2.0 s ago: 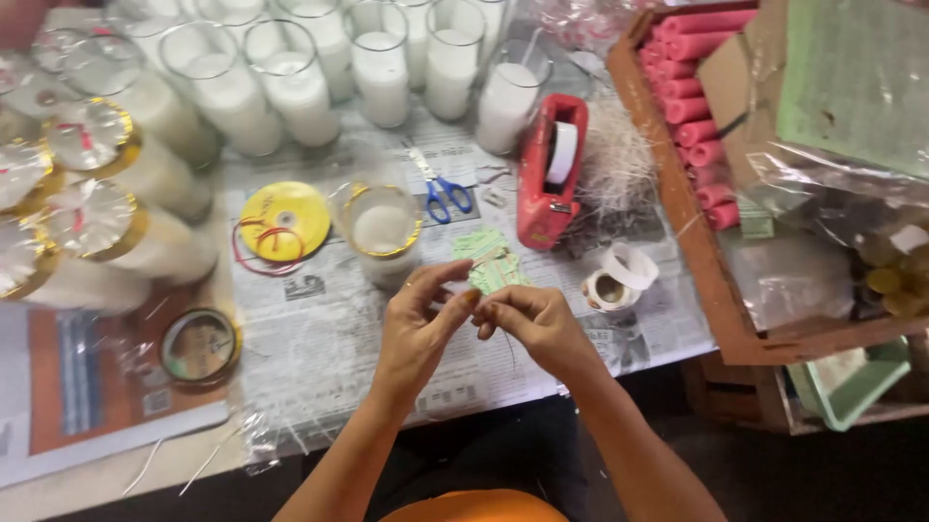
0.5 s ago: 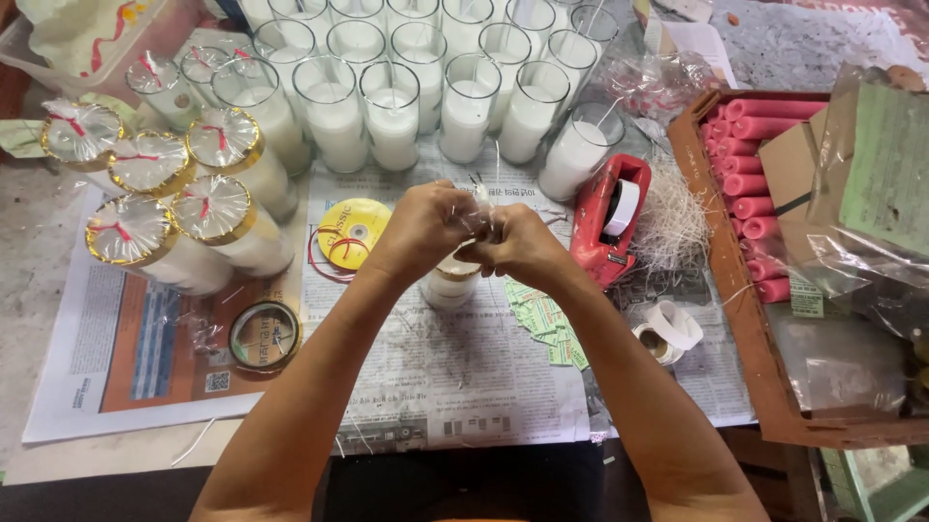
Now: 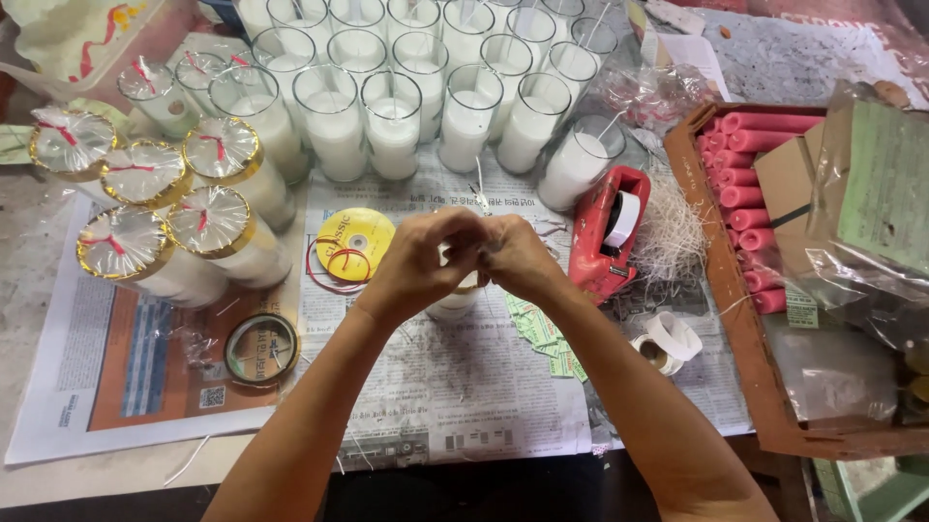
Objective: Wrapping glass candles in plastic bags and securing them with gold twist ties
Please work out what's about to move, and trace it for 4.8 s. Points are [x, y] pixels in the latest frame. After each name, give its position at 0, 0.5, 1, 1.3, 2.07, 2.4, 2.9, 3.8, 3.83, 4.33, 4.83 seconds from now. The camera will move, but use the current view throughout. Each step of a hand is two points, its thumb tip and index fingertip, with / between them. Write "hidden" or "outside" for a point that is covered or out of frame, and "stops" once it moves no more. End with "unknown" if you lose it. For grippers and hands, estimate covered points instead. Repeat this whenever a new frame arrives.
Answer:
glass candle with gold rim in clear plastic bag: [454, 294] [448, 293] [459, 286] [462, 277] [466, 277] [466, 283] [472, 280] [515, 320] [501, 304] [476, 230] [729, 393]
left hand: [484, 250]/[491, 239] [498, 265]/[494, 247] [483, 253]/[477, 258] [488, 248]/[476, 249] [483, 245]/[475, 250] [480, 242]/[471, 244] [479, 230]/[472, 237] [534, 200]/[539, 206] [522, 200]/[530, 208] [497, 177]/[491, 185] [673, 230]/[683, 227]
right hand: [466, 258]/[461, 262] [458, 239]/[454, 240] [489, 246]/[483, 244] [496, 197]/[498, 240] [494, 230]/[494, 226] [491, 235]/[484, 230] [498, 268]/[497, 273] [524, 202]/[526, 211] [526, 202]/[523, 210] [486, 252]/[476, 251] [526, 261]/[538, 237]

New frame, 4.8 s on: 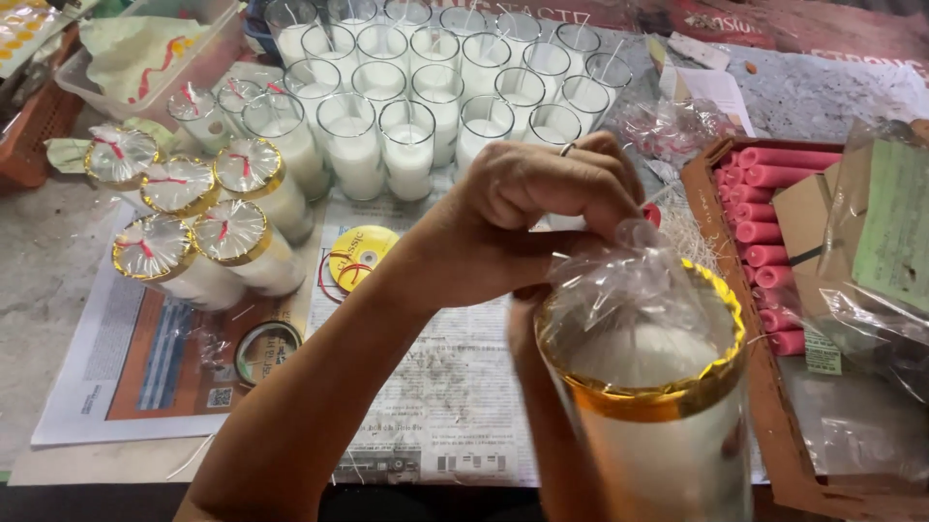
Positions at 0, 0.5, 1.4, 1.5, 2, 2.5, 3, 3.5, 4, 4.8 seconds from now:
glass candle with gold rim in clear plastic bag: [650, 413] [463, 306] [466, 293] [469, 294] [475, 309] [465, 309] [471, 304] [476, 299] [476, 304] [476, 296]
thin pale tie string: hidden hidden [491, 264] [493, 280] [485, 296] [477, 311] [476, 328] [500, 380] [522, 344] [528, 330]
left hand: [623, 258]/[633, 256] [481, 285]/[466, 288] [470, 263]/[477, 264] [472, 264]/[477, 266] [481, 281]/[473, 282] [476, 275]/[471, 277] [470, 267]/[469, 266] [474, 261]/[467, 262] [468, 269]/[465, 268] [468, 294]/[460, 301]
right hand: [526, 285]/[538, 261] [481, 264]/[469, 264] [516, 259]/[507, 273] [519, 280]/[508, 291] [509, 307]/[495, 318] [497, 309]/[484, 318] [491, 344]/[477, 351] [483, 369]/[484, 370] [506, 337]/[501, 333] [545, 321]/[540, 313]

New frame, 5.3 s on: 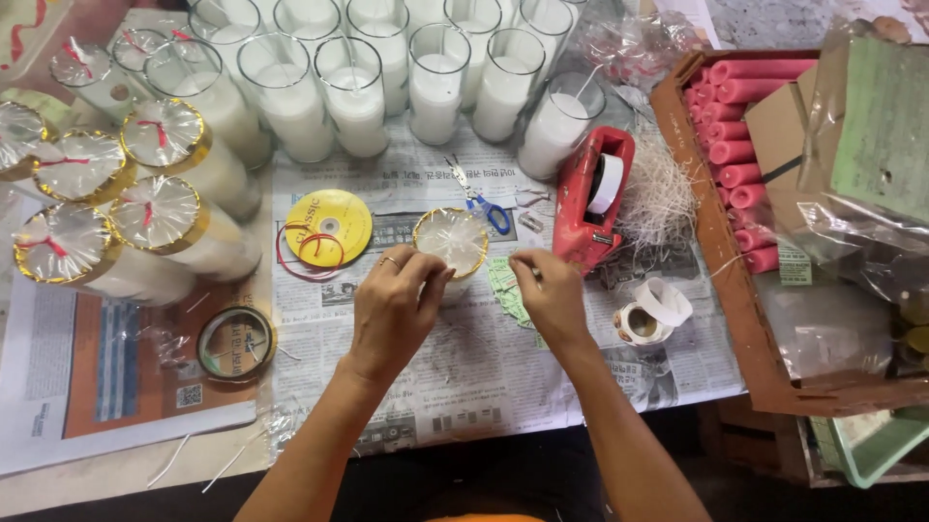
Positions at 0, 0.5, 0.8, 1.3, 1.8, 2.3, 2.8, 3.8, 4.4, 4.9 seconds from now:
blue-handled scissors: [475, 200] [480, 197] [507, 211] [465, 197] [409, 168] stops
thin red ribbon: [309, 249] [309, 249] [309, 249] [308, 246] [333, 241] [438, 295] [463, 255] [435, 222] [444, 207] [437, 218]
left hand: [449, 268]/[440, 274] [449, 268]/[441, 276] [451, 268]/[443, 273] [321, 260]/[328, 249] [324, 238]/[325, 236] [424, 297]/[428, 292] [442, 249]/[456, 231] [422, 196]/[427, 182] [438, 221]/[432, 223] [436, 244]/[434, 234]
right hand: [511, 260]/[507, 254] [494, 212]/[492, 199] [509, 224]/[514, 206] [500, 226]/[498, 212] [494, 332]/[481, 321] [457, 294]/[452, 289] [493, 246]/[494, 249] [449, 226]/[446, 225] [449, 221]/[445, 225] [457, 232]/[445, 224]

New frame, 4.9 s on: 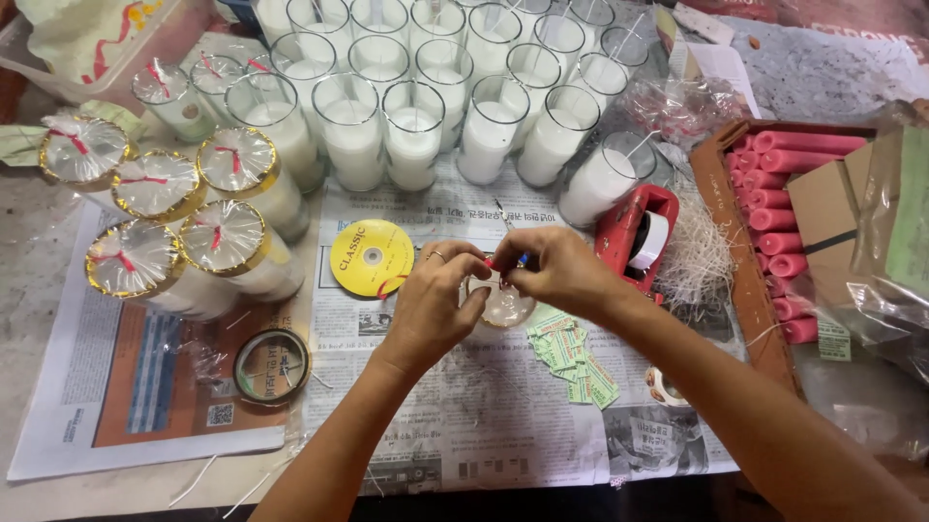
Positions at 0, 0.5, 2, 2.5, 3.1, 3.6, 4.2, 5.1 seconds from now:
blue-handled scissors: [509, 226] [509, 226] [509, 226] [521, 252] [604, 333] [508, 361] [508, 344] [493, 329]
thin red ribbon: [489, 265] [498, 258] [480, 240] [405, 290] [471, 270] [474, 272] [468, 276] [464, 280]
left hand: [485, 290]/[485, 281] [492, 280]/[496, 267] [486, 298]/[486, 305] [519, 328]/[520, 253] [473, 268]/[478, 262] [464, 264]/[451, 276] [454, 272]/[456, 276] [456, 279]/[456, 283]
right hand: [506, 280]/[495, 271] [502, 274]/[503, 269] [506, 247]/[502, 245] [522, 269]/[530, 257] [583, 358]/[560, 318] [507, 375]/[475, 356] [501, 344]/[473, 336] [503, 326]/[464, 322]

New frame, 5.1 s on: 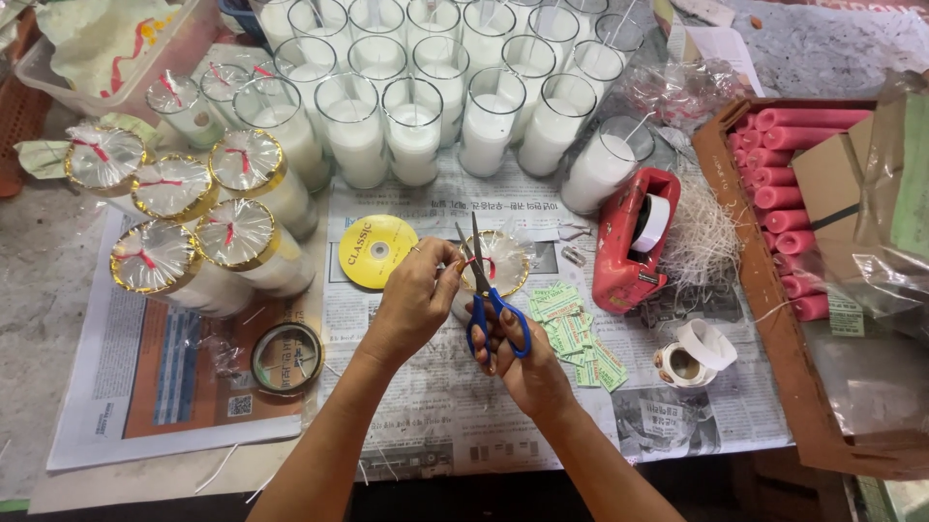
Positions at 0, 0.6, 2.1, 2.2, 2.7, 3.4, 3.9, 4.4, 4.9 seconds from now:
blue-handled scissors: [485, 291] [490, 291] [491, 297] [495, 296] [543, 281] [546, 359] [506, 302] [510, 303] [605, 309]
thin red ribbon: [466, 262] [467, 258] [476, 264] [475, 261] [396, 283] [346, 286] stops
left hand: [458, 263]/[459, 267] [455, 257]/[458, 260] [468, 261]/[475, 258] [470, 261]/[477, 258] [416, 234]/[417, 227] [480, 275]/[469, 285] [476, 272]/[469, 276] [464, 266]/[454, 273] [423, 265]/[408, 220]
right hand: [507, 308]/[469, 307] [512, 308]/[473, 305] [505, 315]/[485, 315] [507, 316]/[484, 315] [551, 311]/[529, 286] [573, 388]/[534, 368] [530, 318]/[500, 318] [539, 326]/[502, 315] [605, 336]/[614, 320]

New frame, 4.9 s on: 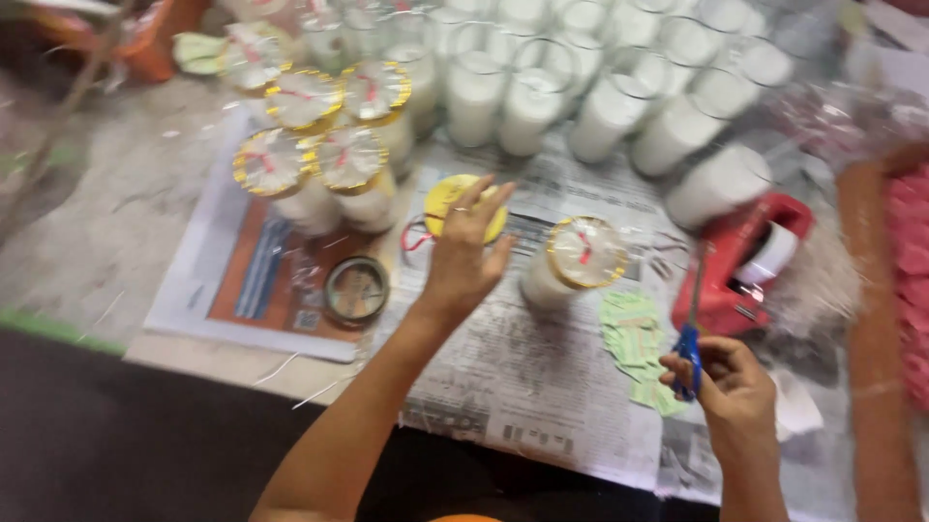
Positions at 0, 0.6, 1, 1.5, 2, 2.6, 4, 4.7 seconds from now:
blue-handled scissors: [690, 334] [697, 334] [691, 291] [678, 274] [675, 270] [647, 259] [629, 238] [627, 226]
left hand: [514, 236]/[513, 187] [612, 255]/[604, 229] [601, 227]/[608, 227] [603, 233]/[607, 240] [614, 233]/[612, 235] [624, 235]/[622, 234] [464, 288]/[446, 298] [596, 292]/[574, 207]
right hand: [680, 362]/[694, 348] [677, 350]/[689, 314] [676, 338]/[680, 275] [674, 301]/[658, 254] [677, 299]/[660, 251] [660, 291]/[646, 249] [640, 278]/[636, 264] [528, 371]/[526, 357]

